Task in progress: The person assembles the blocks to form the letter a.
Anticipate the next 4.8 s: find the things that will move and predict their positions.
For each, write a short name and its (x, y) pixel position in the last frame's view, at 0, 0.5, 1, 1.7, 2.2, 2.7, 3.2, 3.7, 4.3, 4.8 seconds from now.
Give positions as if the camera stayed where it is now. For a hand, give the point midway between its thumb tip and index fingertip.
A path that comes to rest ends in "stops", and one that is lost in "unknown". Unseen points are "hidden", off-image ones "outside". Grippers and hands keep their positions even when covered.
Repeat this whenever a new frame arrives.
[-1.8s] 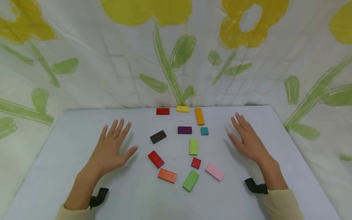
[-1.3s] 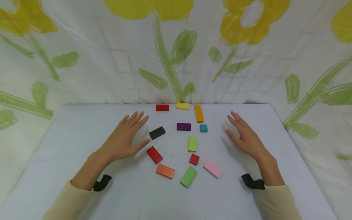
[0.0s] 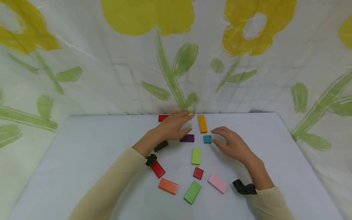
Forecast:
left hand: (191, 123) (201, 125) (203, 127) (203, 128) (203, 131) stops
right hand: (210, 137) (209, 140) (206, 141) (207, 144) (207, 146) (206, 142) stops

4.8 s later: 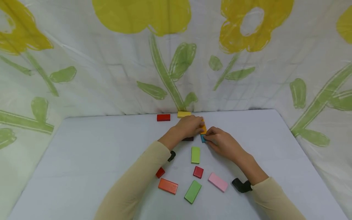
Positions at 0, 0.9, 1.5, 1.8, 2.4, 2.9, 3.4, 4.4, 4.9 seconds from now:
left hand: (200, 130) (201, 130) (201, 130) (201, 130) (200, 126) (197, 126) (190, 132) (186, 149) (183, 144)
right hand: (203, 141) (203, 140) (202, 141) (202, 140) (203, 136) (201, 134) stops

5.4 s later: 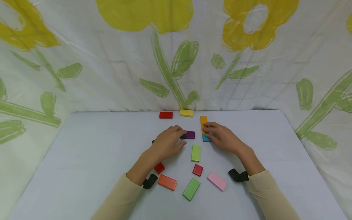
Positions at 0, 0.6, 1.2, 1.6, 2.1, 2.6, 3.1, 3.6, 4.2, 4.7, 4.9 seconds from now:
yellow rectangular block: (186, 113) (186, 113) (186, 113) (186, 113) (190, 113) (190, 114) (191, 116) (195, 117) stops
left hand: (184, 138) (186, 137) (189, 134) (188, 123) (188, 117) (189, 117) (188, 117) (193, 117) stops

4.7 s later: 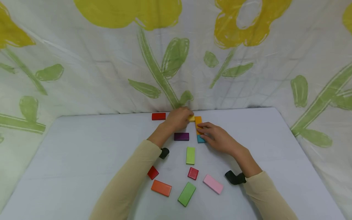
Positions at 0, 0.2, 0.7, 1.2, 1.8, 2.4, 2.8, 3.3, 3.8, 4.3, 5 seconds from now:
red rectangular block: (158, 116) (158, 116) (158, 116) (158, 116) (160, 117) (162, 117) (162, 118) (168, 118) (175, 118) stops
left hand: (188, 118) (188, 118) (189, 118) (185, 119) (165, 119) (160, 118) (160, 119) (167, 119) (174, 119) stops

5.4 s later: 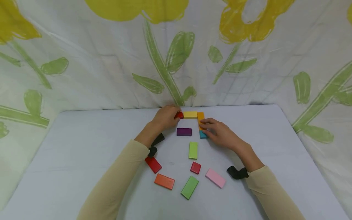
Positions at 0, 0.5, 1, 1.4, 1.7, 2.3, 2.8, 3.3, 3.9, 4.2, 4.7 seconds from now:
left hand: (177, 115) (171, 118) (177, 126) (184, 133) (184, 134) (188, 141) (191, 145) (194, 151) stops

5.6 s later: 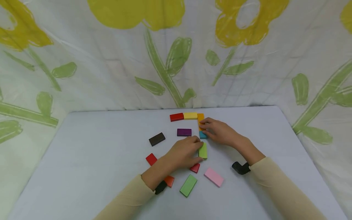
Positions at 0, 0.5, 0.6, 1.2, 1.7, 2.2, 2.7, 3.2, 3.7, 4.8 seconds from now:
left hand: (201, 153) (203, 152) (203, 152) (202, 155) (203, 152) (203, 151) (203, 150) (203, 150) (198, 145) (183, 134)

